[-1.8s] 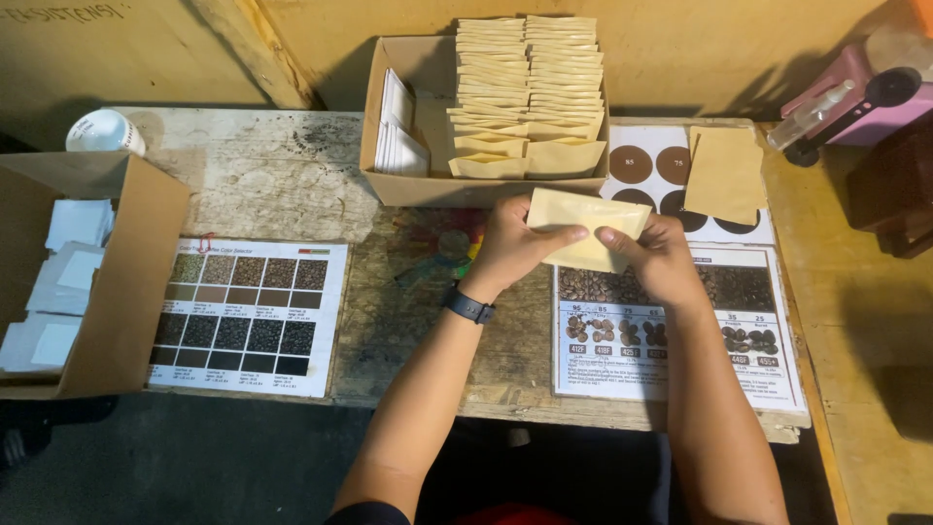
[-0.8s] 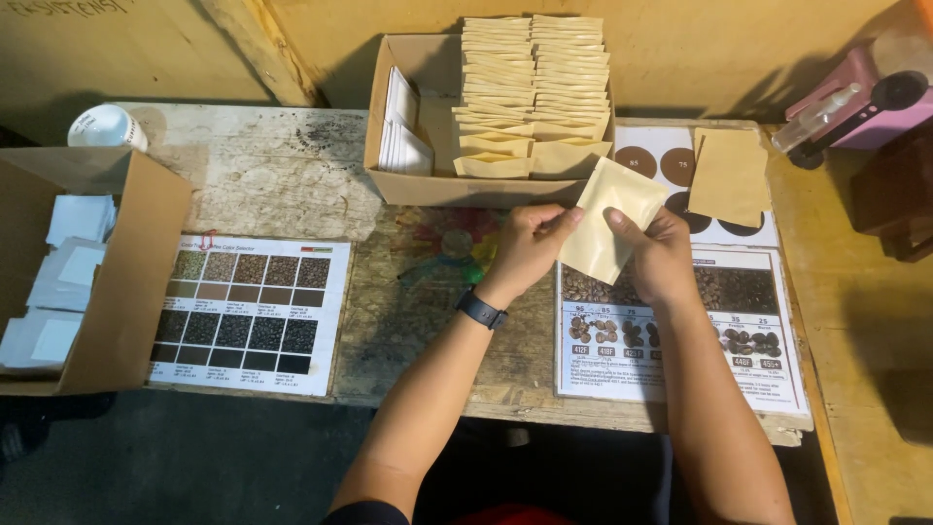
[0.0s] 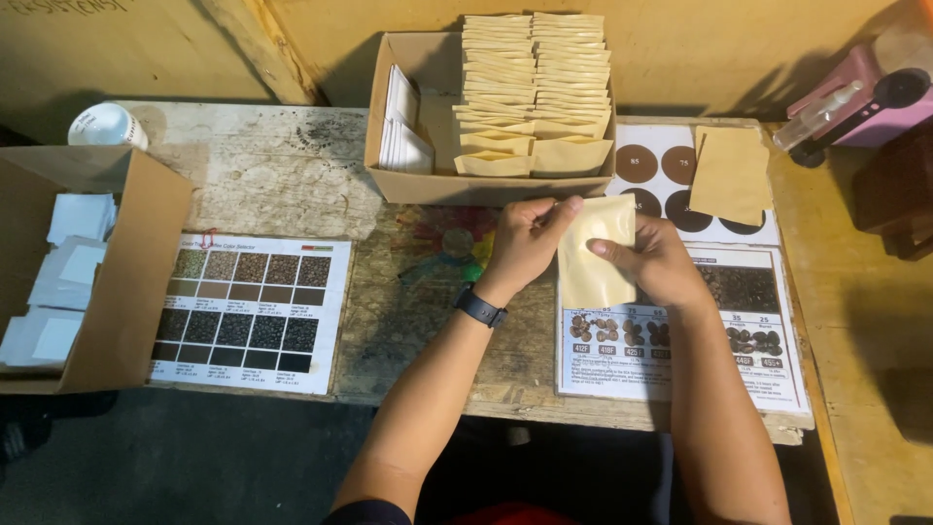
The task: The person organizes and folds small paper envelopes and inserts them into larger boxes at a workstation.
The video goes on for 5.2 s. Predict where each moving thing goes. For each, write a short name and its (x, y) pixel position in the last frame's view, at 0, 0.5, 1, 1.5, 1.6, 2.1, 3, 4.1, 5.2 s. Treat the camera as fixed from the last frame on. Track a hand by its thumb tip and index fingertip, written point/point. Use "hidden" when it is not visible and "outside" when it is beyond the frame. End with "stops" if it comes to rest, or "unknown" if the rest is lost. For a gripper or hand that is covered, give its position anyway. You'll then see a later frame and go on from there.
tan kraft paper envelope: (598, 251) (606, 254) (622, 233) (613, 226) (614, 226) (594, 244) (561, 157) hidden (564, 168)
left hand: (570, 202)/(563, 232) (581, 229)/(578, 238) (594, 233)/(585, 234) (598, 231)/(588, 233) (590, 236)/(579, 244) (591, 224)/(578, 234) (524, 190)/(525, 186) (415, 174)/(412, 162) (337, 174)/(329, 158)
right hand: (588, 243)/(589, 239) (599, 245)/(604, 234) (649, 205)/(650, 204) (642, 210)/(638, 217) (646, 205)/(639, 216) (587, 242)/(597, 234) (598, 156)/(614, 171) (477, 142)/(472, 126) (419, 131)/(422, 138)

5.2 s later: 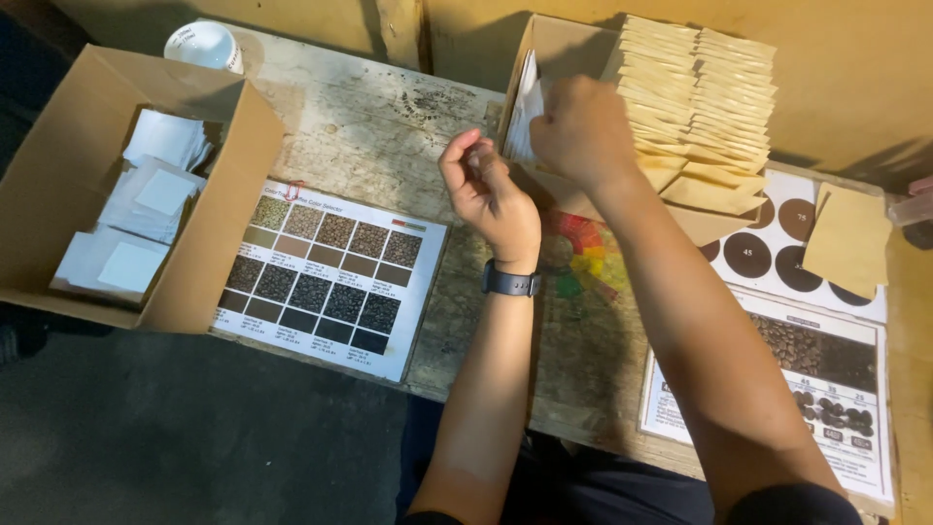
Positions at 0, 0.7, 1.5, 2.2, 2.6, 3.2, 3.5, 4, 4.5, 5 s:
small white paper filter packet: hidden (741, 251) (747, 258) (727, 271) (730, 269) (729, 282) (732, 279) (710, 281) (705, 284) (712, 269)
left hand: (483, 156)/(481, 138) (732, 252)/(718, 220) (742, 275)/(727, 269) (738, 312)/(722, 297) (722, 266)/(719, 266) (747, 269)/(733, 267) (737, 270)/(731, 256) (739, 274)/(736, 260) (733, 272)/(724, 257) (734, 255)/(720, 249)
right hand: (562, 127)/(563, 135) (778, 247)/(777, 250) (742, 279)/(736, 289) (749, 269)/(744, 268) (749, 270)/(741, 274) (719, 288)/(728, 280) (728, 279)/(735, 276) (710, 289)/(717, 285) (706, 296)/(705, 292) (707, 287)/(708, 280)

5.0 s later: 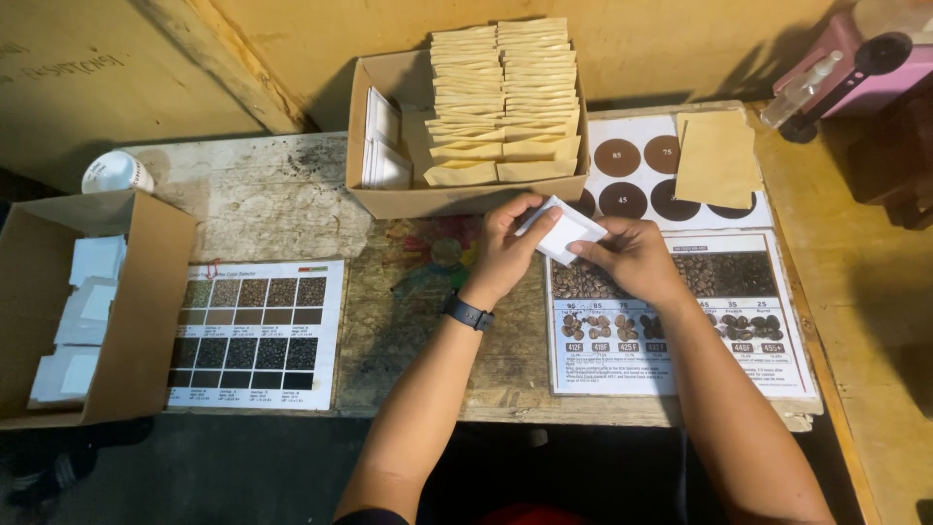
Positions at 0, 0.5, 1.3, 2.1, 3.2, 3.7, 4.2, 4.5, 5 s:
small white paper filter packet: (561, 230) (599, 237) (588, 234) (581, 243) (586, 234) (599, 218) (590, 257) (587, 251) (585, 244)
left hand: (565, 213)/(557, 211) (575, 252)/(569, 234) (573, 230)/(570, 220) (570, 217)/(562, 225) (562, 217)/(567, 220) (566, 221)/(567, 221) (580, 228)/(569, 238) (571, 229)/(566, 227) (569, 237)/(567, 234)
right hand: (569, 247)/(570, 240) (614, 202)/(610, 206) (575, 244)/(578, 239) (565, 265)/(565, 256) (578, 237)/(556, 253) (616, 207)/(566, 243) (577, 247)/(573, 244) (582, 241)/(582, 240) (584, 229)/(579, 233)

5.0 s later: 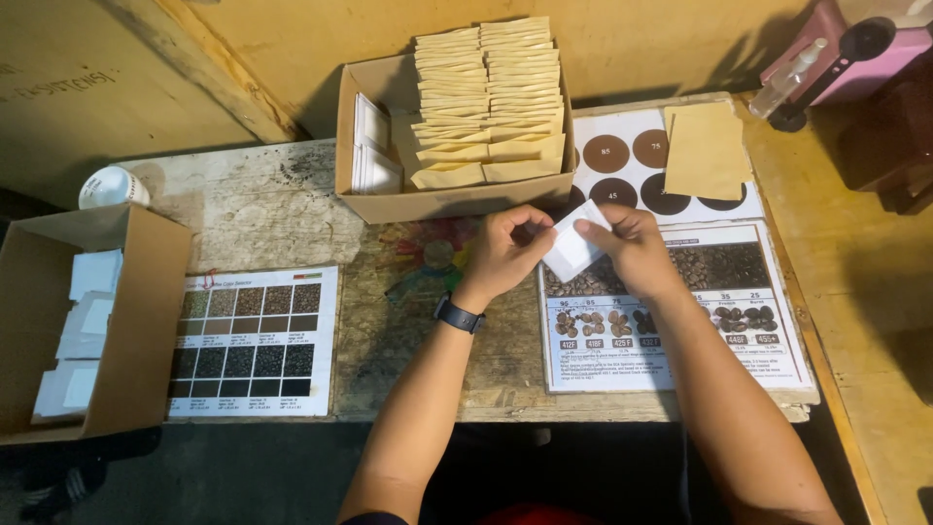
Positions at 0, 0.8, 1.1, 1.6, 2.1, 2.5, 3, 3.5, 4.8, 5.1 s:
small white paper filter packet: (573, 241) (550, 249) (557, 244) (551, 259) (562, 239) (573, 250) (553, 261) (561, 247) (568, 229) (565, 245)
right hand: (571, 226)/(566, 230) (560, 247)/(556, 254) (570, 238)/(565, 246) (550, 254)/(546, 262) (558, 235)/(552, 233) (559, 244)/(562, 240) (546, 252)/(546, 257) (561, 245)/(561, 237) (566, 225)/(559, 227) (559, 246)/(556, 243)

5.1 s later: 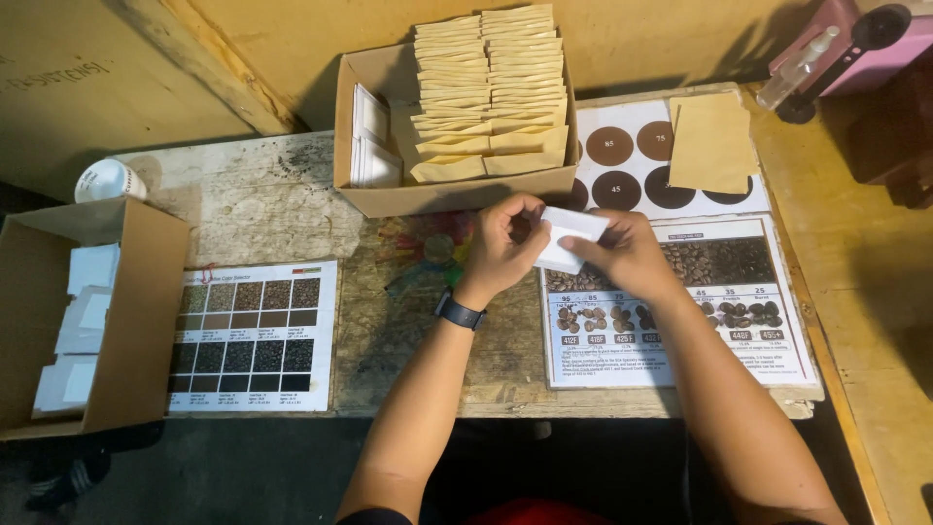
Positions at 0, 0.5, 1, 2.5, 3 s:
left hand: (548, 222)/(548, 222) (554, 230)/(553, 226) (559, 240)/(555, 233) (554, 225)/(552, 220) (558, 227)/(553, 227)

